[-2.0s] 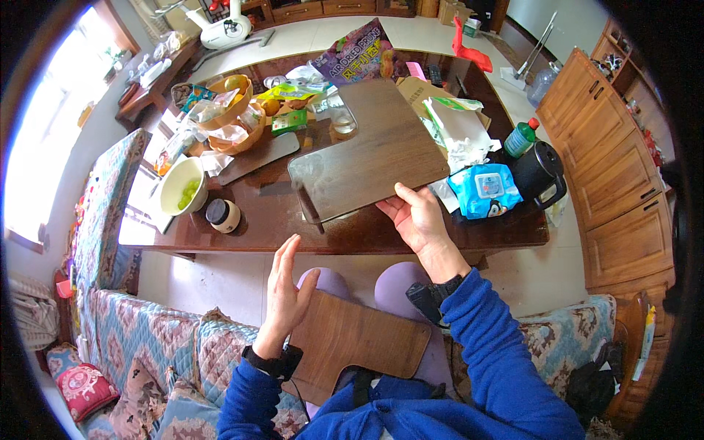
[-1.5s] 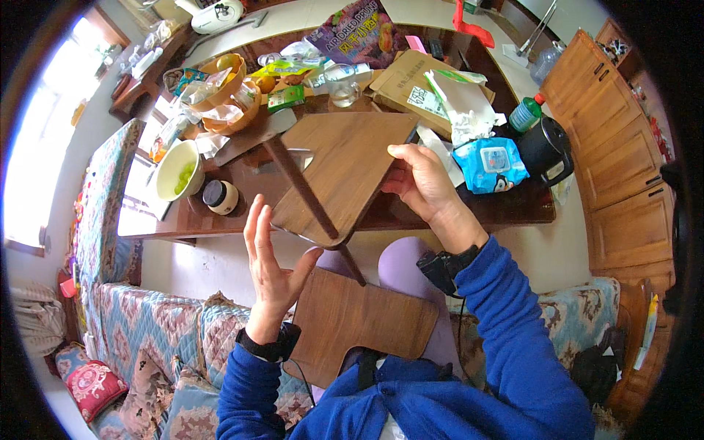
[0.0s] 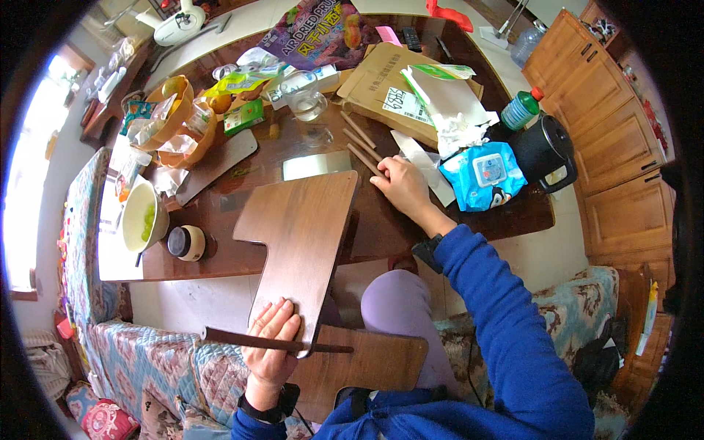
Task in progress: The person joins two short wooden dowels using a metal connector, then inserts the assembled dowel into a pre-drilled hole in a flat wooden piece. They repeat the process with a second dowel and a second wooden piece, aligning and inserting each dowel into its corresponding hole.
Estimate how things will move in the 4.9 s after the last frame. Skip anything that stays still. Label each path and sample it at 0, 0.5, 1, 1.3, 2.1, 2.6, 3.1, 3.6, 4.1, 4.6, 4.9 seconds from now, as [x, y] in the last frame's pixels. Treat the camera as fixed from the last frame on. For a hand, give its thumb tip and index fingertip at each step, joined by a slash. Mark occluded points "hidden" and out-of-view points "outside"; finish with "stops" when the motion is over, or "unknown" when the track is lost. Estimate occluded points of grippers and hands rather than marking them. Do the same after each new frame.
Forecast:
L-shaped wooden board with attached dowels: [299, 242] [313, 254] [318, 262] [326, 276] [331, 277] [344, 289] [359, 300] [368, 312] stops
shorter wooden dowel: [364, 161] [361, 142] [378, 129] [406, 133] [380, 127] [377, 151] [373, 192] [372, 193] [370, 205] [371, 199] [362, 201]
longer wooden dowel: [363, 145] [368, 136] [388, 125] [414, 126] [387, 124] [383, 142] [382, 184] [382, 184] [384, 190] [386, 191] [373, 195]
small threaded metal connector: hidden hidden hidden hidden hidden [385, 188] [385, 237] [372, 248] [362, 254] [355, 255] [354, 251]
left hand: [298, 322]/[298, 317] [320, 342]/[314, 332] [316, 357]/[314, 344] [327, 380]/[321, 361] [332, 383]/[327, 364] [345, 389]/[342, 376] [335, 430]/[340, 379] [373, 274]/[370, 264] [366, 271]/[369, 264] [350, 270]/[368, 260] [349, 270]/[366, 256]
right hand: [375, 175]/[383, 169] [379, 154]/[388, 145] [387, 138]/[394, 145] [408, 141]/[408, 142] [386, 144]/[393, 146] [388, 172]/[383, 184] [394, 222]/[384, 235] [377, 231]/[368, 237] [359, 246]/[352, 244] [362, 238]/[356, 235] [361, 236]/[356, 237]

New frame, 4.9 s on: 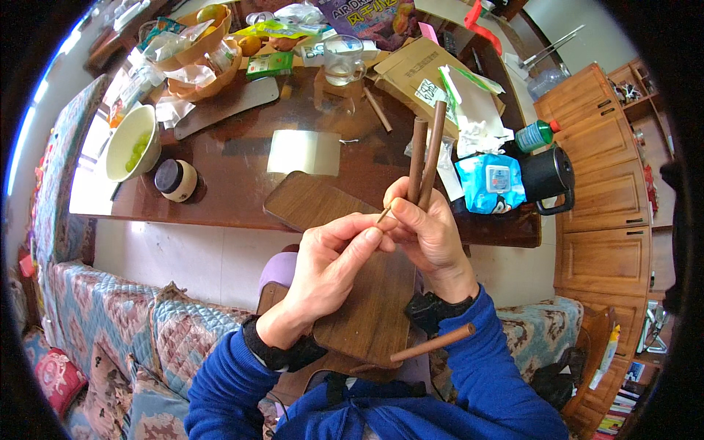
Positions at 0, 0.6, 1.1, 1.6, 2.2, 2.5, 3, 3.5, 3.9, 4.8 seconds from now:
L-shaped wooden board with attached dowels: [365, 288] [365, 288] [365, 288] [366, 273] [354, 330] [347, 334] [350, 341] [347, 333] [350, 330] [338, 332]
shorter wooden dowel: [417, 163] [410, 172] [460, 217] [448, 200] [470, 266] [472, 274] [474, 268] [464, 250] [455, 233] [439, 262]
longer wooden dowel: [432, 159] [436, 168] [470, 219] [465, 199] [494, 262] [497, 269] [496, 266] [483, 248] [472, 233] [463, 264]
small threaded metal connector: [384, 214] [380, 220] [375, 268] [363, 303] [386, 266] [385, 273] [382, 273] [380, 272] [387, 265] [384, 272]
left hand: [376, 233]/[393, 223] [377, 229]/[382, 227] [368, 271]/[367, 274] [361, 309]/[363, 307] [364, 278]/[378, 257] [359, 288]/[377, 269] [367, 295]/[396, 280] [367, 285]/[370, 268] [375, 274]/[379, 264] [399, 308]/[391, 244]
right hand: [398, 201]/[387, 201] [389, 208]/[387, 218] [449, 224]/[435, 219] [420, 219]/[413, 210] [419, 276]/[412, 268] [416, 284]/[407, 272] [417, 283]/[406, 266] [411, 274]/[406, 251] [408, 259]/[397, 240] [399, 272]/[391, 254]

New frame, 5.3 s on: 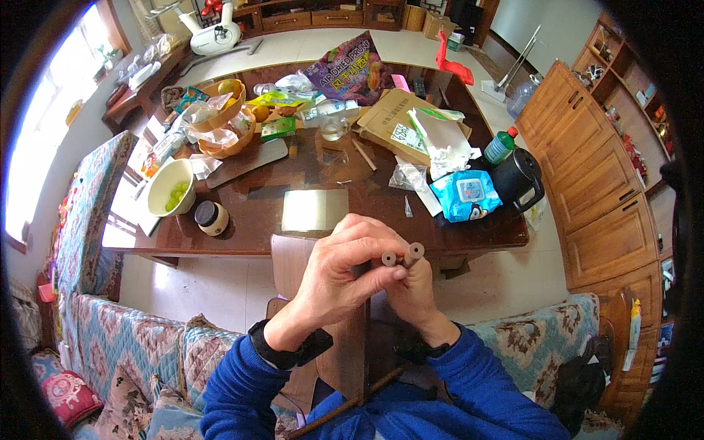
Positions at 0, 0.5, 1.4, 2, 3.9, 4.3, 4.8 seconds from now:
L-shaped wooden board with attached dowels: [339, 328] [338, 325] [342, 312] [390, 337] [369, 328] stops
shorter wooden dowel: [388, 262] [358, 251] [319, 287] hidden [302, 283] [302, 292] [380, 299]
longer wooden dowel: [411, 257] [408, 252] [411, 234] [460, 253] [456, 254] [456, 301] [422, 317]
left hand: [407, 280]/[403, 251] [375, 257]/[384, 243] [340, 295]/[319, 264] [389, 308]/[391, 285] [272, 255]/[284, 254] [264, 253]/[280, 255] [422, 336]/[410, 299]
right hand: [368, 265]/[368, 249] [372, 264]/[365, 242] [377, 260]/[365, 245] [417, 273]/[404, 262] [426, 277]/[400, 264] [422, 301]/[421, 282] [408, 311]/[413, 284]

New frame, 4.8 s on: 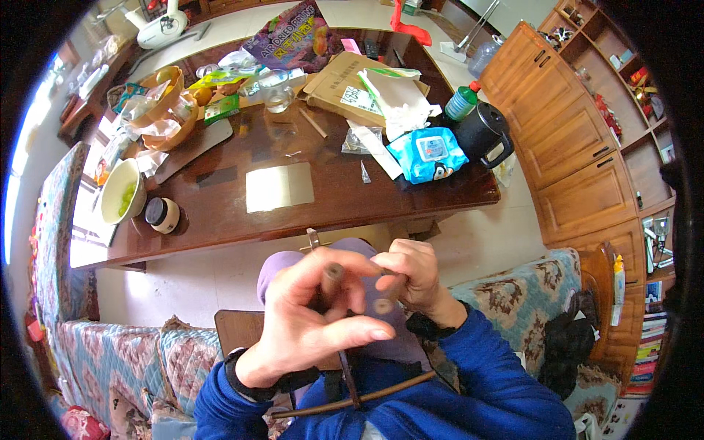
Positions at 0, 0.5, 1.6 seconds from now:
shorter wooden dowel: [329, 286] [291, 298] [258, 298]
left hand: [385, 325]/[366, 280] [331, 299]/[333, 291] [181, 246]/[205, 245]
right hand: [371, 290]/[373, 258] [414, 333]/[413, 297] [363, 301]/[374, 279]

